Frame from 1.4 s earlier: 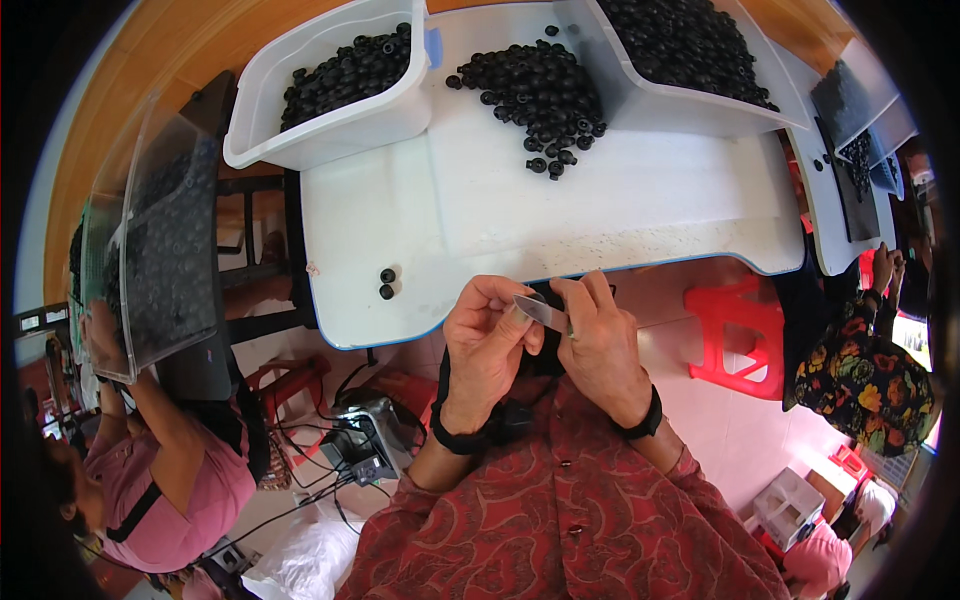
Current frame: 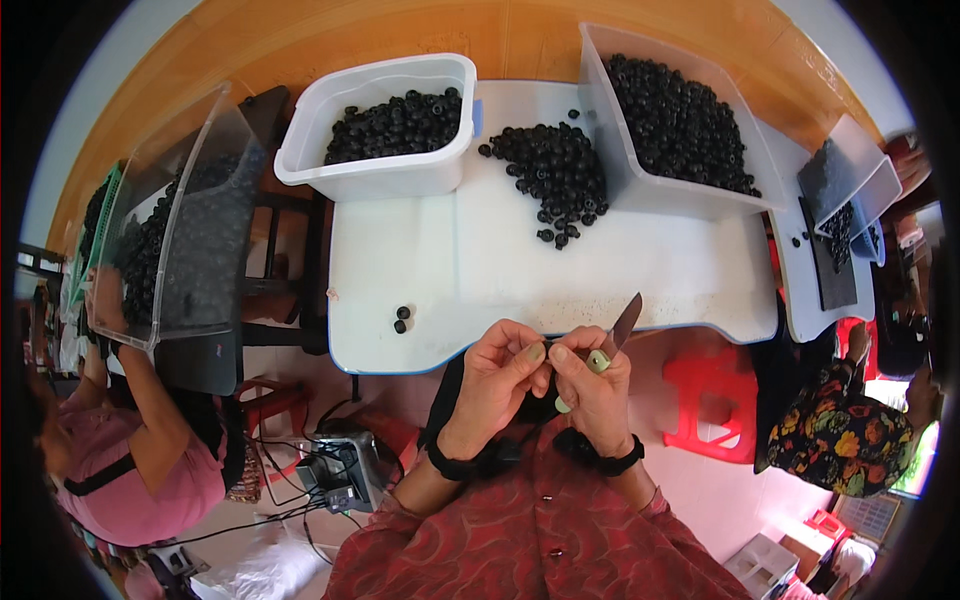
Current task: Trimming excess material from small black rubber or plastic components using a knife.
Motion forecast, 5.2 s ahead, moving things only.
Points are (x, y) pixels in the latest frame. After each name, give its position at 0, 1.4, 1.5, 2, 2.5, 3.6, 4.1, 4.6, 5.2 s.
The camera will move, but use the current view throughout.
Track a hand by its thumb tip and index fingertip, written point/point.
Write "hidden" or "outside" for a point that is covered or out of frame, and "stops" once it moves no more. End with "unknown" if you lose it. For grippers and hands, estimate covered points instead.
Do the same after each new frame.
small knife with pale green handle: (603, 354) (620, 342) (620, 343) (622, 336) (640, 329) (653, 338) (601, 339) stops
small round black component: (546, 235) (546, 235) (546, 235) (559, 240) (592, 287) (614, 303) (615, 306) (614, 308) (612, 315)
left hand: (534, 344)/(536, 341) (519, 234)/(514, 229) (527, 235)/(524, 221) (543, 247)/(538, 233) (576, 297)/(575, 280) (594, 311)/(600, 301) (591, 319)/(599, 304) (591, 321)/(596, 306) (591, 328)/(592, 315)
right hand: (561, 350)/(563, 354) (594, 329)/(590, 349) (595, 330)/(591, 349) (597, 323)/(597, 343) (617, 310)/(605, 309) (625, 325)/(619, 328) (603, 343)/(608, 312) stops

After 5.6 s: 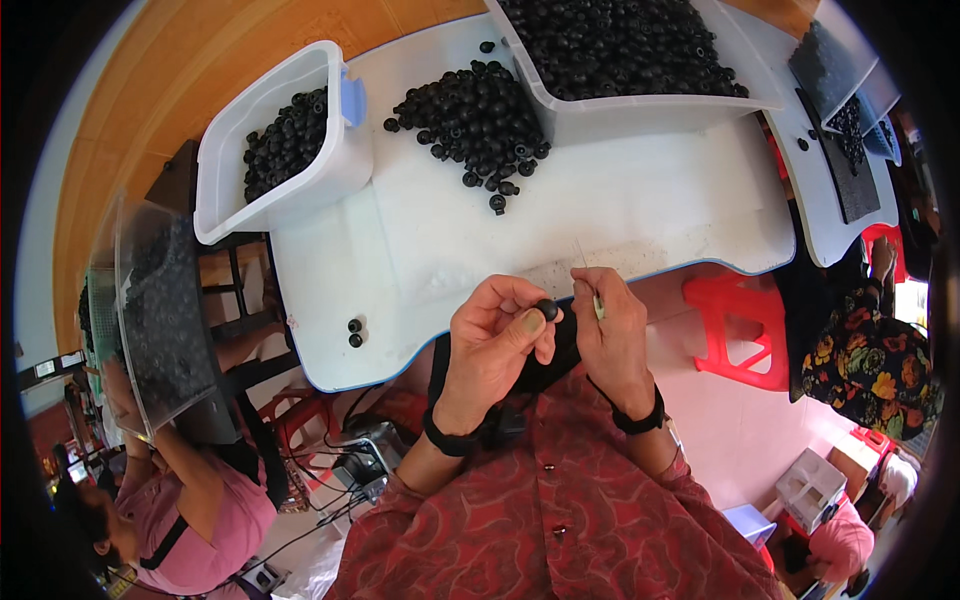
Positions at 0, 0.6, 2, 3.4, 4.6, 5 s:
small knife with pale green handle: (595, 303) (560, 323) (612, 315) (590, 318) (611, 311) (611, 313)
small round black component: (546, 310) (545, 303) (542, 312) (546, 335) (547, 312) (549, 316)
left hand: (534, 317)/(536, 296) (530, 314)/(536, 293) (523, 310)/(534, 300) (530, 341)/(538, 316) (531, 315)/(538, 299) (530, 310)/(540, 301)
right hand: (581, 295)/(589, 279) (560, 316)/(563, 282) (566, 313)/(559, 314) (579, 307)/(574, 289) (568, 311)/(562, 313) (565, 312)/(563, 314)

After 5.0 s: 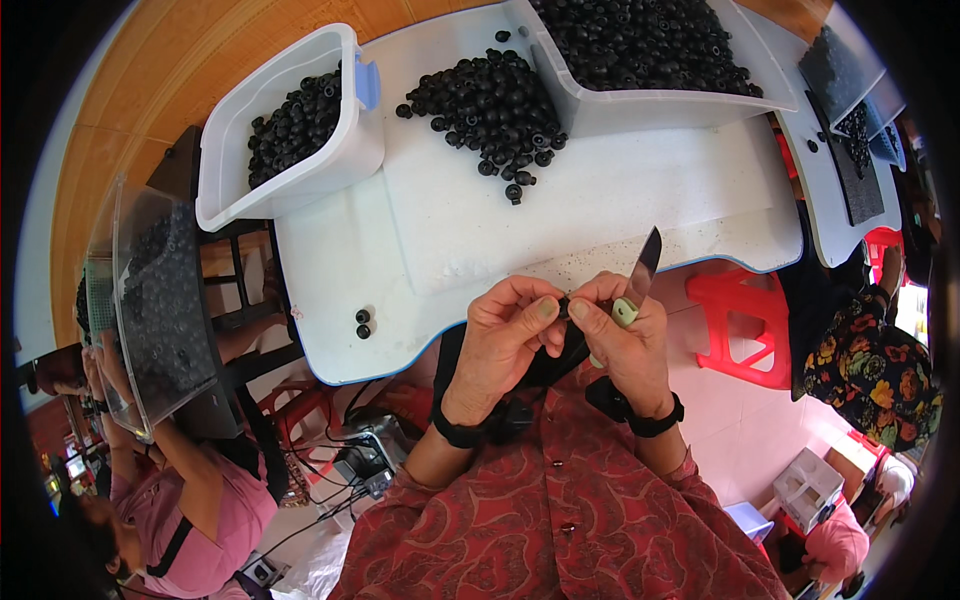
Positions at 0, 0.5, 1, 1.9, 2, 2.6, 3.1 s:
small knife with pale green handle: (627, 306) (624, 307) (575, 322) (614, 311) (613, 313) (600, 323) (588, 312)
small round black component: (564, 307) (561, 314) (555, 304) (548, 305) (548, 304) (547, 289) (533, 284)
left hand: (545, 301)/(554, 293) (547, 314)/(552, 300) (532, 301)/(545, 289) (533, 300)/(539, 291) (533, 299)/(539, 291) (530, 286)/(535, 287) (516, 276)/(521, 281)
right hand: (581, 304)/(579, 306) (581, 307)/(576, 312) (572, 317)/(571, 286) (582, 299)/(584, 279) (576, 304)/(576, 283) (555, 301)/(558, 290) (541, 304)/(551, 304)

